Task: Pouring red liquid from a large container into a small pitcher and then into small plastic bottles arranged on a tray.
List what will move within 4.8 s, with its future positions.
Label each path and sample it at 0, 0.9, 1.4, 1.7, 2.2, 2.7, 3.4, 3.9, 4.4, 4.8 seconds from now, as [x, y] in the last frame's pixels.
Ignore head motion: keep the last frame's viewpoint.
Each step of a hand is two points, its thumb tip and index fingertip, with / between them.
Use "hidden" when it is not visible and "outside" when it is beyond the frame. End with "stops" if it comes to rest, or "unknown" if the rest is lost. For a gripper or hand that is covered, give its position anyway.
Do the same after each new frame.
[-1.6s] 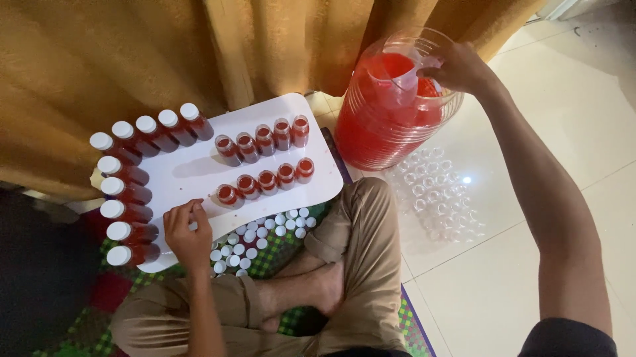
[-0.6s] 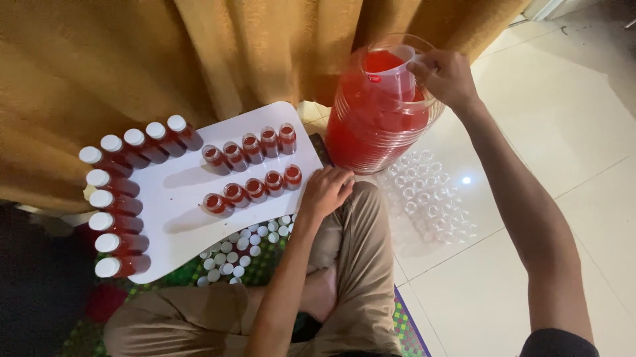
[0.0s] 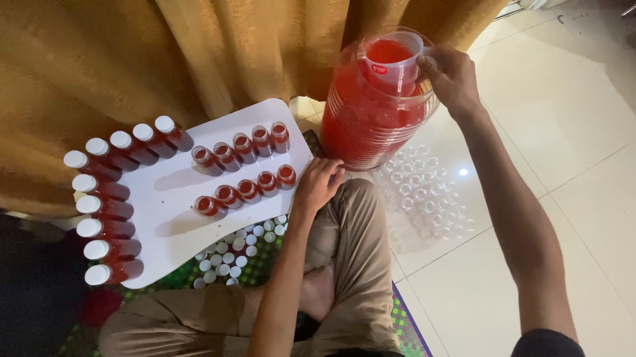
small clear plastic measuring pitcher: [392, 60] [413, 68] [411, 72] [409, 75] [407, 77] stops
right hand: [419, 56]/[414, 58] [457, 59]/[455, 82] [451, 69]/[440, 88] [451, 70]/[438, 89] [449, 73]/[438, 88] [448, 72]/[442, 91] stops

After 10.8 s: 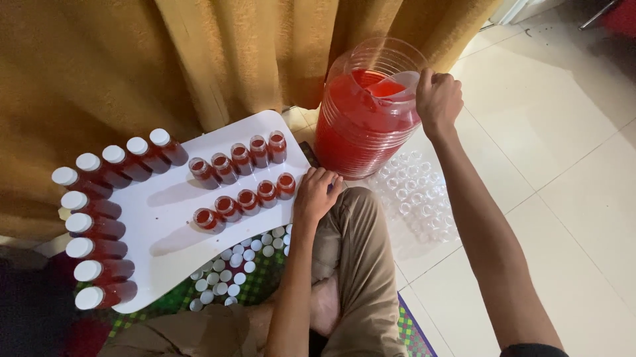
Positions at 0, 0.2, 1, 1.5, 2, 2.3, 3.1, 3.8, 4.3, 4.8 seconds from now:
small clear plastic measuring pitcher: [396, 89] [395, 89] [396, 89] [396, 89] [397, 89] [396, 89] [396, 90] [396, 90] [396, 89] [398, 77]
right hand: [426, 74]/[423, 93] [426, 74]/[422, 92] [425, 74]/[423, 96] [424, 74]/[422, 95] [426, 74]/[425, 94] [425, 74]/[424, 93] [427, 74]/[426, 94] [426, 75]/[423, 95] [427, 75]/[422, 98] [439, 67]/[441, 94]

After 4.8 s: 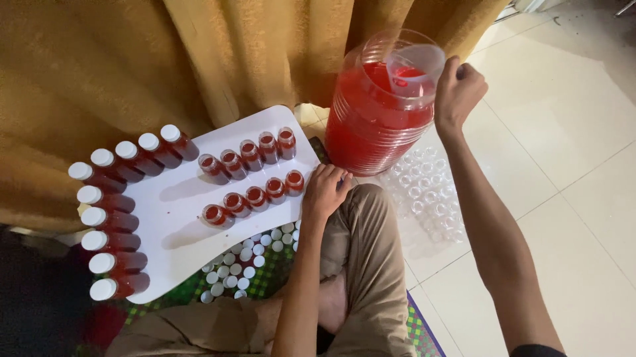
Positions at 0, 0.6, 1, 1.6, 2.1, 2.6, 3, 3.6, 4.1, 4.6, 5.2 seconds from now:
small clear plastic measuring pitcher: [413, 70] [406, 61] [398, 68] [399, 63] [407, 37] [299, 93] [285, 106] [292, 114] stops
right hand: [458, 60]/[459, 89] [437, 36]/[450, 61] [414, 48]/[416, 54] [421, 44]/[429, 57] outside/[474, 30] [321, 48]/[330, 72] [300, 62]/[318, 81] [295, 79]/[309, 91] [283, 80]/[308, 92] stops

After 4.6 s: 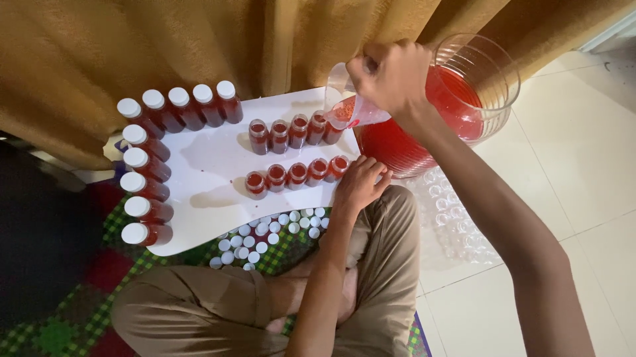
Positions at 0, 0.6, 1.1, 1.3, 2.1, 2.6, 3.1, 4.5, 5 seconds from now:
small clear plastic measuring pitcher: [354, 97] [355, 97] [354, 98] [354, 97] [318, 95] [309, 99] stops
left hand: [389, 173]/[380, 175] [389, 172]/[380, 175] [388, 172]/[380, 175] [389, 173]/[380, 175] [389, 173]/[380, 176] [384, 176]/[379, 180] [253, 205]/[266, 215] [196, 183]/[212, 185] [197, 182]/[213, 186]
right hand: [361, 61]/[375, 78] [362, 58]/[378, 77] [357, 55]/[380, 76] [362, 57]/[377, 76] [332, 54]/[351, 72] [320, 56]/[341, 72] [313, 63]/[333, 76] [308, 60]/[327, 74] [312, 55]/[336, 68]

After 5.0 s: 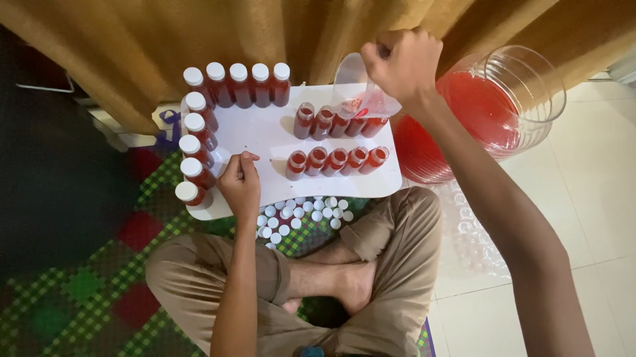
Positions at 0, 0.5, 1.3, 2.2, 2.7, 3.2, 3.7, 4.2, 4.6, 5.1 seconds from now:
small clear plastic measuring pitcher: [362, 89] [347, 85] [336, 87] [336, 86] [336, 86] [335, 86] [346, 81] [386, 85] [381, 87] [381, 86]
right hand: [373, 47]/[396, 61] [354, 42]/[383, 56] [334, 44]/[352, 60] [336, 44]/[353, 59] [336, 44]/[354, 59] [334, 45]/[354, 59] [353, 37]/[378, 53] [392, 46]/[411, 59] [385, 51]/[402, 62] [386, 50]/[404, 61]

